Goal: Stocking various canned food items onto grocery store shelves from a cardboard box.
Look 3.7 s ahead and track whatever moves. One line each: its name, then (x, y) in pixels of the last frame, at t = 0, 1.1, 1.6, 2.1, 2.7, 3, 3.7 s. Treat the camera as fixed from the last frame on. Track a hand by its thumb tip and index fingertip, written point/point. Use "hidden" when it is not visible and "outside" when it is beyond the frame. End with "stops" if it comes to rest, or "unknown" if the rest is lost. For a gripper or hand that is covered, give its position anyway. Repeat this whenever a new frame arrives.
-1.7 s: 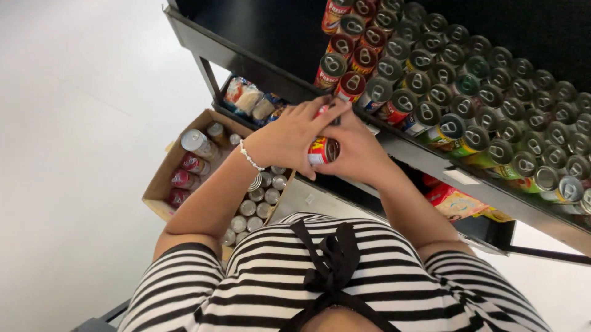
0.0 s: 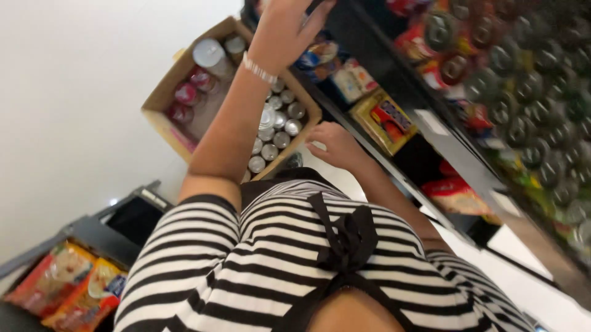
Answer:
dark red can with green stripe: hidden hidden hidden hidden (272, 83) (295, 40) outside
left hand: (300, 25)/(307, 13) (263, 138)/(250, 132) unknown
right hand: (308, 152)/(310, 148) (280, 139)/(286, 141) (287, 139)/(292, 140) (279, 136)/(285, 138) (326, 87)/(324, 87) (387, 39)/(390, 45) (373, 45)/(381, 52)

